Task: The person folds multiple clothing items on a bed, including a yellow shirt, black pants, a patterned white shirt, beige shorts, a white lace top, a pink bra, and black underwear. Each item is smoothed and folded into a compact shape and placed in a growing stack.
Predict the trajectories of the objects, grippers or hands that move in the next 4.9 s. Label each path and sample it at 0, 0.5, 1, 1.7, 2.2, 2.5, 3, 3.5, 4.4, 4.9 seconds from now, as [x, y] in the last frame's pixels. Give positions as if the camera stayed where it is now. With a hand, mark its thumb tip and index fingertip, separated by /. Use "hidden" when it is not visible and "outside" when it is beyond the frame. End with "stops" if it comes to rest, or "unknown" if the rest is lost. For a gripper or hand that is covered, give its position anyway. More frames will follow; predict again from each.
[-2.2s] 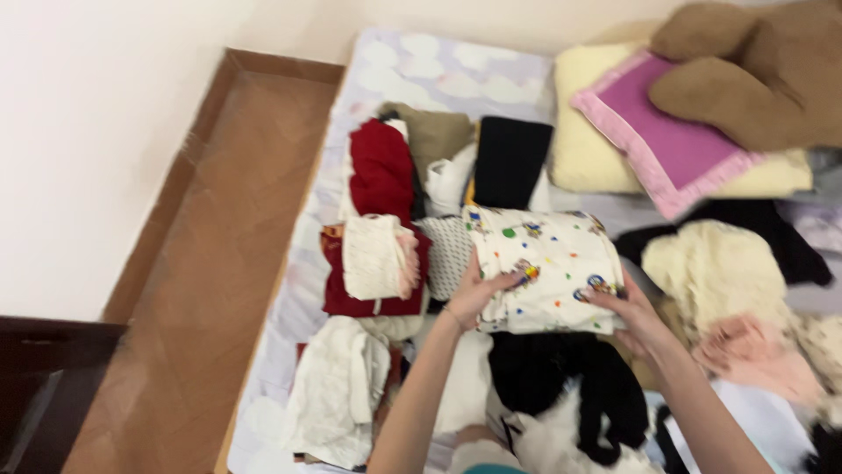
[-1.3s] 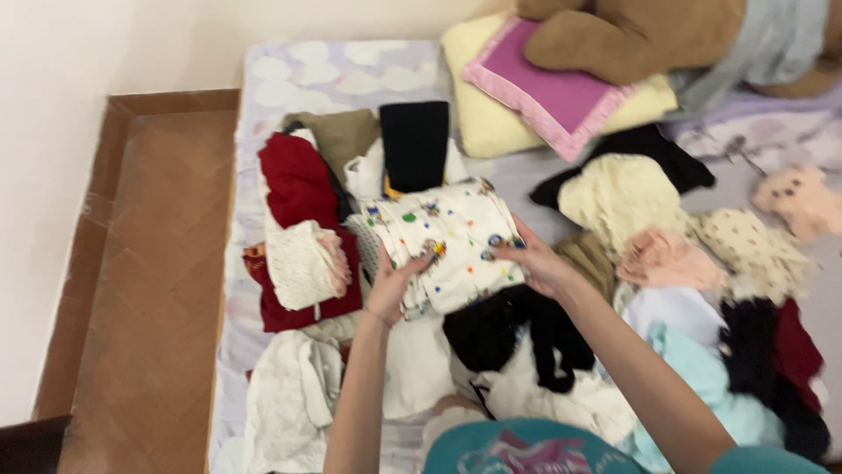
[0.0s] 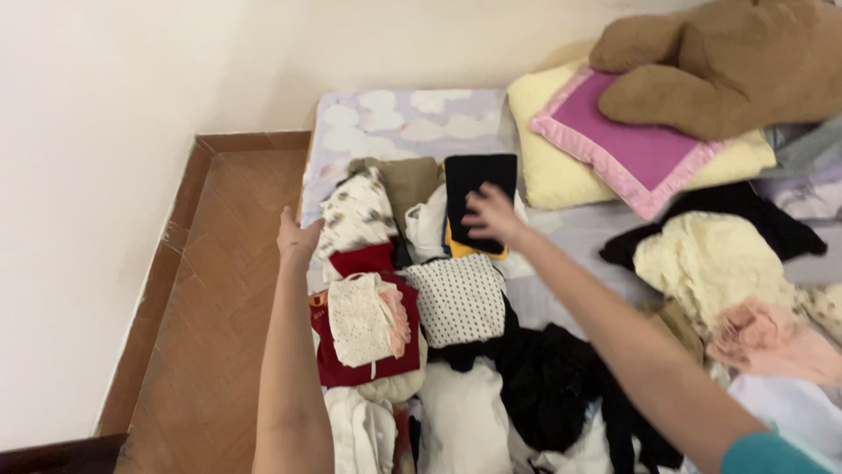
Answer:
beige pleated shorts: [674, 329] [674, 329] [674, 329] [674, 329] [701, 350] outside outside [837, 404] outside outside
left hand: [322, 221]/[283, 206] [397, 184]/[382, 170] [625, 293]/[622, 282] [642, 341]/[648, 304] [717, 334]/[713, 319] outside outside outside outside [751, 280]/[808, 286]
right hand: [470, 198]/[485, 186] [717, 138]/[693, 131] outside/[841, 350] outside outside outside outside outside outside outside

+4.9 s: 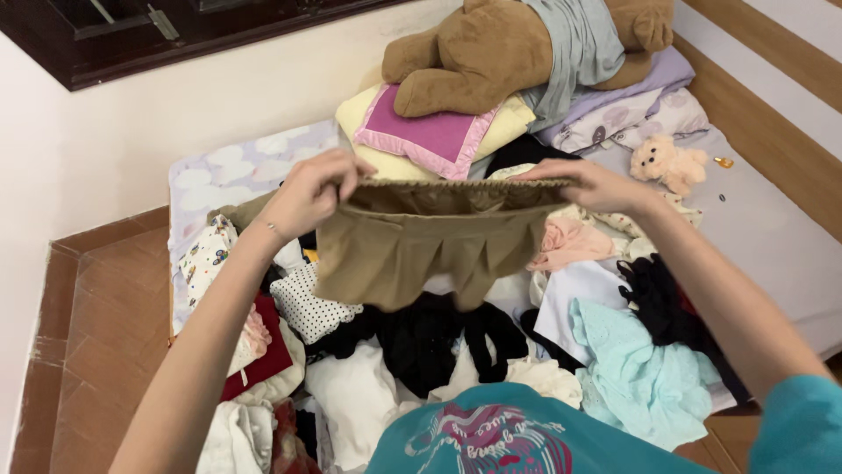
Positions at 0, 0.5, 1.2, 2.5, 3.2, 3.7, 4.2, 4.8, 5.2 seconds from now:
beige pleated shorts: [432, 240] [431, 263] [439, 283] [443, 272] [465, 281] [453, 303] [443, 267] [437, 250] [428, 243]
left hand: [326, 189]/[349, 182] [345, 220]/[332, 227] [440, 161]/[428, 186] [413, 262]/[393, 229] [424, 295]/[413, 248] [421, 273]/[401, 238] [394, 262]/[364, 208] [391, 211]/[398, 191] [360, 183]/[368, 175]
right hand: [567, 199]/[521, 186] [573, 180]/[558, 184] [432, 220]/[438, 166] [477, 213]/[464, 186] [490, 231]/[473, 207] [508, 228]/[496, 203] [502, 206]/[495, 177] [490, 192]/[473, 179] [480, 199]/[464, 178]

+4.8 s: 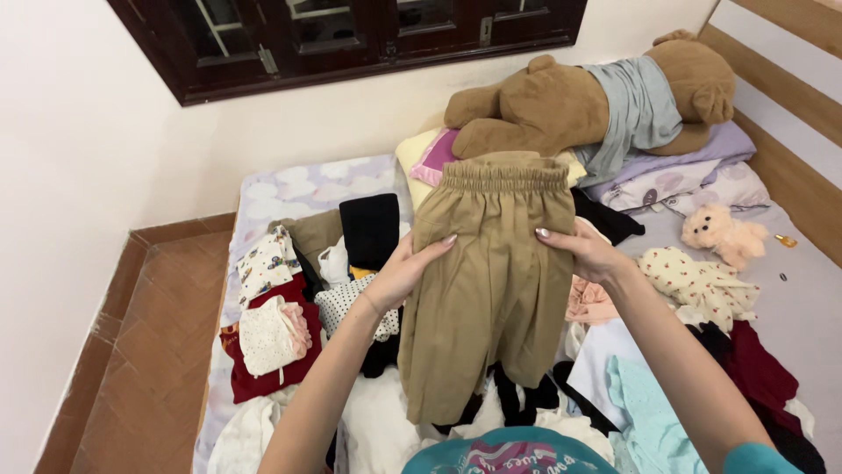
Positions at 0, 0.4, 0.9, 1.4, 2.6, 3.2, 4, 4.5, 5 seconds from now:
beige pleated shorts: [487, 283] [480, 274] [490, 248] [489, 271] [465, 257] [464, 239] [483, 276] [461, 281] [459, 282]
left hand: [447, 242]/[455, 223] [423, 213]/[429, 207] [425, 257]/[413, 230] [401, 253]/[390, 184] [386, 217]/[402, 216] [392, 237]/[388, 215] [399, 211]/[418, 171] [436, 230]/[442, 238] [426, 219]/[431, 210]
right hand: [542, 234]/[526, 219] [532, 239]/[517, 218] [556, 227]/[552, 199] [566, 197]/[552, 167] [538, 183]/[525, 194] [546, 184]/[539, 176] [510, 174]/[494, 167] [473, 223]/[458, 213] [458, 220]/[448, 215]

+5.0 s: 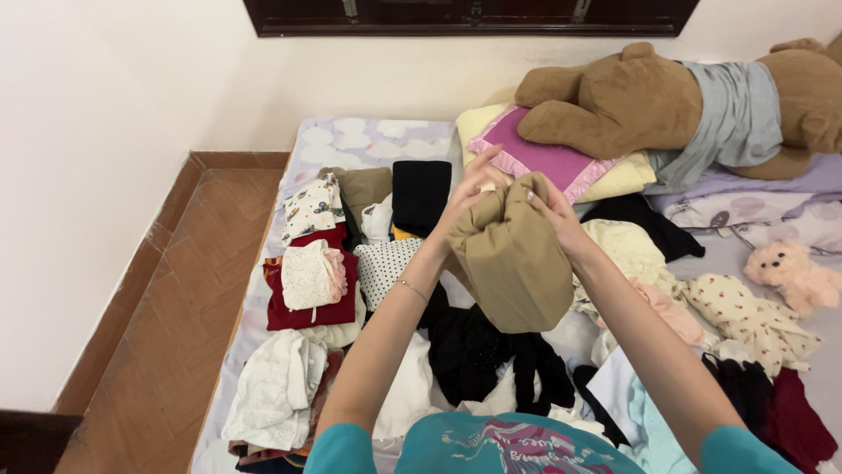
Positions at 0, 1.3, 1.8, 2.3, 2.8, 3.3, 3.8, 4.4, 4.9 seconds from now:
beige pleated shorts: [513, 257] [420, 248] [400, 253] [401, 268] [386, 247] [379, 189] [351, 145] [357, 169] [354, 172]
left hand: [497, 185]/[504, 177] [413, 240]/[405, 239] [391, 255]/[385, 246] [393, 272]/[388, 265] [382, 254]/[376, 244] [375, 193]/[365, 197] [348, 155]/[334, 158] [363, 199]/[357, 191] [364, 205]/[362, 190]
right hand: [528, 193]/[517, 186] [443, 239]/[441, 246] [433, 256]/[428, 273] [430, 268]/[428, 279] [414, 244]/[414, 251] [408, 201]/[410, 203] [374, 153]/[375, 149] [372, 199]/[365, 191] [366, 185]/[358, 178]

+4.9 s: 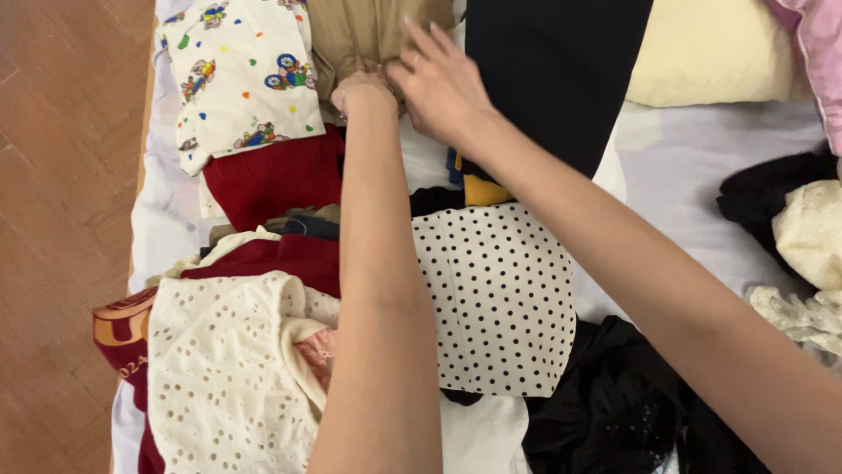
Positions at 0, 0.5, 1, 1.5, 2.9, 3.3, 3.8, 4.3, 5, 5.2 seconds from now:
beige pleated shorts: [375, 39] [373, 15] [374, 20] outside [256, 117] stops
cream lace top: [812, 244] [812, 244] [812, 244] [812, 244] [812, 244] [812, 244] [812, 244] [812, 244] [828, 323] [688, 354]
left hand: [390, 110]/[379, 62] [359, 12]/outside [370, 11]/outside outside [324, 120]/[229, 18] [520, 12]/outside [590, 49]/[540, 20] [579, 106]/outside outside outside
right hand: [414, 90]/[391, 65] [465, 83]/outside [466, 91]/outside [475, 98]/[485, 9] [464, 102]/[475, 15] [473, 96]/[488, 14] [465, 120]/[467, 76] [792, 247]/outside outside outside

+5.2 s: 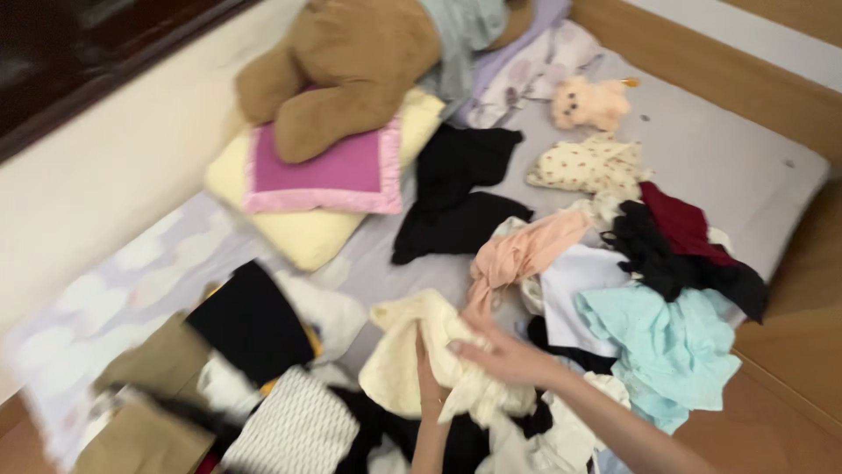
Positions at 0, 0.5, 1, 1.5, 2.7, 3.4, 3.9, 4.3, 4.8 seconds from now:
cream lace top: [432, 358] [405, 269] [438, 322] [482, 342] [437, 243] [420, 377] [423, 355] [391, 371] [452, 417]
left hand: [475, 360]/[445, 327] [365, 305]/[369, 312] [465, 399]/[377, 297] [394, 358]/[354, 300] [471, 368]/[456, 335] [355, 435]/[389, 364] outside/[352, 402] outside/[223, 409] [421, 382]/[382, 396]
right hand: [455, 351]/[454, 318] [477, 264]/[455, 236] [527, 249]/[516, 272] [515, 225]/[504, 255] [627, 77]/[601, 81] [479, 443]/[431, 418] [478, 463]/[458, 433] [495, 455]/[497, 431] [440, 353]/[433, 366]

